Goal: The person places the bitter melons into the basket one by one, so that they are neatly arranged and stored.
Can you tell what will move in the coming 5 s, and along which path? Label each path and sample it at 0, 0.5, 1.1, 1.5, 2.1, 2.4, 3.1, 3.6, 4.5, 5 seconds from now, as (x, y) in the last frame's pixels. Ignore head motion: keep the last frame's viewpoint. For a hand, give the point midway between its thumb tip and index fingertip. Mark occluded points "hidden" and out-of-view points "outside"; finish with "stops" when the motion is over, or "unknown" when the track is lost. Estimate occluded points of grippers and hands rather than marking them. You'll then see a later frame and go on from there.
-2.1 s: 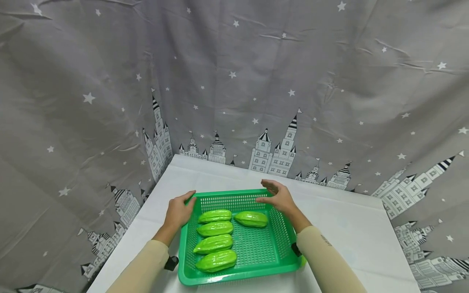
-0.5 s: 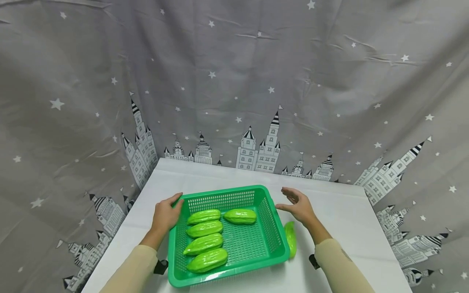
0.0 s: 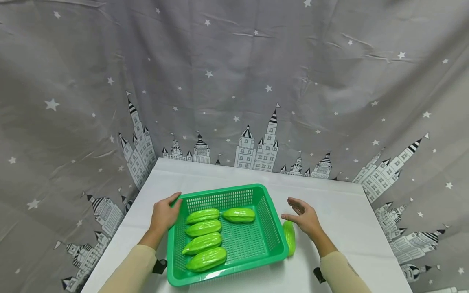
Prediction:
green bitter melon: (289, 238) (289, 238) (289, 238) (289, 238) (289, 238) (290, 239) (290, 237) (294, 234) (297, 233) (301, 225)
right hand: (276, 206) (282, 219) (286, 231) (285, 236) (283, 235) (282, 234) (281, 233) (285, 227) (288, 227) (291, 221)

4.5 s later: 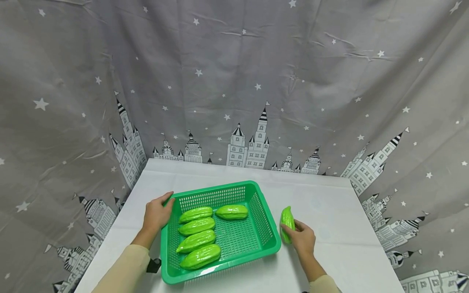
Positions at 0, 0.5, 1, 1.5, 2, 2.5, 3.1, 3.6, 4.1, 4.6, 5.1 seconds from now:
green bitter melon: (287, 225) (291, 217) (293, 210) (294, 204) (294, 196) (289, 189) (274, 186) (256, 191) (236, 200) (226, 214) (221, 216)
right hand: (280, 222) (283, 216) (284, 210) (285, 204) (285, 195) (279, 190) (264, 188) (247, 193) (228, 202) (218, 218) (214, 219)

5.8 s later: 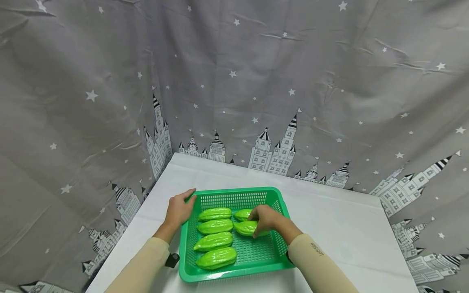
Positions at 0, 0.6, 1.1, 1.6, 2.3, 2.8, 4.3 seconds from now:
right hand: (242, 228) (244, 228) (244, 228) (246, 231) (242, 227) (238, 205) (271, 184)

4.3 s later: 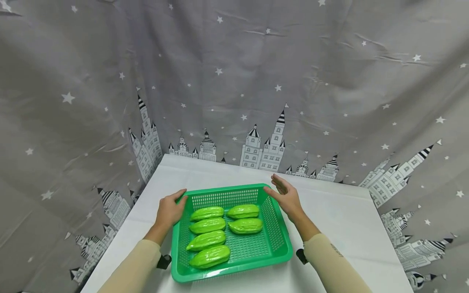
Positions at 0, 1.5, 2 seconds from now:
right hand: (260, 181) (307, 194) unknown

